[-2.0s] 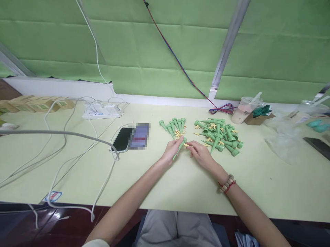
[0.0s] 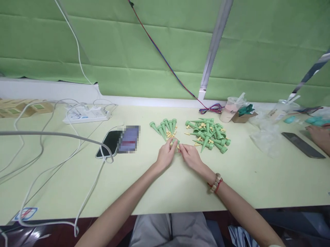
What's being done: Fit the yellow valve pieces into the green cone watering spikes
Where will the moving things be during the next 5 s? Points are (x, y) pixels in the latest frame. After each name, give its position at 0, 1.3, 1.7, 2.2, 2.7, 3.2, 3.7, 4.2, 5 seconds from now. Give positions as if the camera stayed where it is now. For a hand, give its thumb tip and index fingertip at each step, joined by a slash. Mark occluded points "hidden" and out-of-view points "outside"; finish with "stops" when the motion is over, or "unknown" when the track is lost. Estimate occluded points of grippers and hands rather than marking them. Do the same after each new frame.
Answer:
left hand: (177, 141)/(178, 142) (174, 137)/(176, 142) (179, 141)/(180, 141) (174, 137)/(177, 140) (172, 135)/(171, 149) (176, 138)/(172, 151) (175, 139)/(176, 136) (176, 137)/(176, 137) (177, 138)/(182, 143)
right hand: (179, 145)/(180, 153) (177, 149)/(179, 149) (180, 145)/(184, 156) (179, 145)/(178, 151) (179, 147)/(176, 143) (180, 149)/(179, 149) (178, 143)/(175, 149) (176, 149)/(178, 152) (182, 144)/(182, 152)

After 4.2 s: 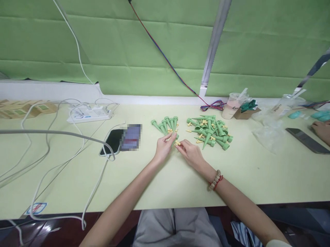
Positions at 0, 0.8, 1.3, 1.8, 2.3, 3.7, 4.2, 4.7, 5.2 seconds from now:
green cone watering spike: (173, 140) (177, 144) (177, 146) (175, 144) (180, 145) (166, 142) (169, 142) (172, 139) (174, 139)
small yellow valve piece: (178, 143) (182, 144) (180, 146) (181, 144) (183, 146) hidden (184, 137) (180, 141) (181, 143)
left hand: (177, 134)/(177, 134) (178, 135)/(183, 141) (177, 136)/(181, 139) (176, 135)/(179, 136) (180, 138)/(183, 137) (165, 128)/(173, 132) (168, 129)/(175, 130) (173, 132)/(177, 132) (176, 135)/(177, 132)
right hand: (177, 146)/(179, 149) (183, 141)/(184, 149) (181, 141)/(181, 152) (178, 147)/(180, 148) (181, 140)/(185, 154) (181, 148)/(179, 144) (184, 139)/(182, 134) (181, 142)/(181, 139) (182, 139)/(180, 146)

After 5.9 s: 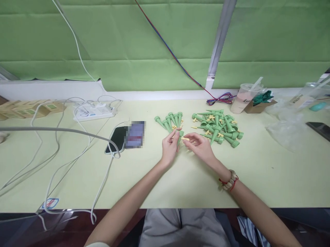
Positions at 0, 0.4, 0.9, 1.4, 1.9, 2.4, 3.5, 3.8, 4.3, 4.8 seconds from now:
left hand: (179, 132)/(182, 131) (178, 131)/(181, 131) (179, 131)/(181, 129) (179, 131)/(181, 130) (182, 132)/(183, 130) (185, 136)/(184, 131) (185, 138)/(184, 133) (185, 139)/(185, 131) (185, 133)/(185, 128) (185, 137)/(181, 127)
right hand: (185, 140)/(184, 140) (187, 138)/(185, 139) (184, 140)/(184, 140) (185, 139)/(185, 141) (186, 141)/(185, 144) (186, 138)/(187, 147) (187, 140)/(188, 148) (186, 138)/(186, 145) (187, 139)/(188, 144) (187, 137)/(186, 146)

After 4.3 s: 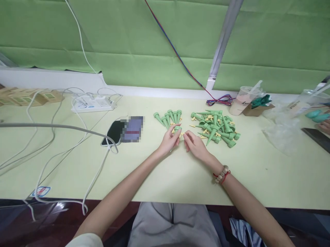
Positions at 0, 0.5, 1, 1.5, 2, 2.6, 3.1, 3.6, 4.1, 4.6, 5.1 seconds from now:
green cone watering spike: (176, 131) (177, 134) (187, 133) (232, 121) (235, 121) (218, 124) hidden hidden hidden hidden hidden
small yellow valve piece: (183, 134) (184, 136) (194, 127) (236, 124) (238, 126) hidden hidden hidden hidden hidden hidden
green cone watering spike: (159, 119) (159, 119) (159, 119) (159, 119) (159, 119) (159, 119) (155, 121) (156, 130) (170, 137) (169, 136) (172, 130)
left hand: (183, 130)/(183, 125) (182, 134)/(179, 124) (185, 138)/(180, 125) (164, 130)/(163, 123) (164, 132)/(164, 126) (163, 131)/(165, 129) (162, 131)/(163, 124) (160, 134)/(167, 135) (174, 141)/(177, 136) (169, 138)/(168, 137) (174, 131)/(171, 121)
right hand: (184, 136)/(185, 141) (184, 133)/(183, 143) (193, 126)/(192, 124) (235, 118)/(237, 116) (236, 120)/(242, 115) (215, 124)/(217, 115) (183, 140)/(183, 130) (184, 137)/(188, 126) (184, 135)/(186, 126) (183, 134)/(181, 131) (179, 137)/(178, 128)

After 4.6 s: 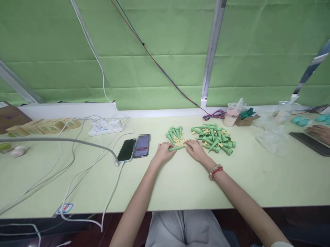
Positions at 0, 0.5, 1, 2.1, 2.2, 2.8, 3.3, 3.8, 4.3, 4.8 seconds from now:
green cone watering spike: (175, 148) (177, 142) (175, 137) (176, 142) (178, 144) (185, 147) (185, 149) (185, 150) (180, 149) (181, 151)
small yellow valve piece: hidden hidden (184, 145) (193, 141) (192, 141) (190, 147) (188, 144) (188, 147) (185, 144) (184, 148)
left hand: (175, 150)/(174, 150) (179, 143)/(176, 135) (171, 137)/(172, 132) (173, 136)/(175, 132) (175, 137)/(177, 133) (181, 140)/(184, 139) (184, 143)/(184, 140) (184, 142)/(186, 143) (180, 140)/(183, 144) (183, 143)/(185, 145)
right hand: (187, 146)/(185, 143) (184, 149)/(182, 141) (190, 147)/(184, 145) (193, 139)/(194, 134) (193, 140)/(193, 134) (189, 142)/(189, 141) (187, 143)/(191, 150) (188, 142)/(192, 150) (184, 148)/(183, 143) (185, 146)/(187, 154)

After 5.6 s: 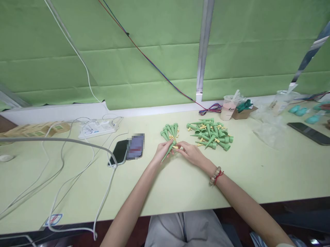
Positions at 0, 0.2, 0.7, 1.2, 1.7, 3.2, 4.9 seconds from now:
green cone watering spike: (170, 150) (172, 148) (172, 143) (173, 145) (175, 145) (172, 149) hidden
left hand: (175, 139)/(176, 146) (176, 140)/(176, 149) (176, 140)/(176, 137) (176, 141)/(178, 140) (179, 142)/(180, 140) (172, 148)/(176, 145) unknown
right hand: (177, 150)/(175, 147) (178, 149)/(177, 149) (179, 143)/(177, 153) (178, 147)/(181, 155) (179, 143)/(182, 155) (176, 148)/(177, 161) (173, 145)/(173, 145)

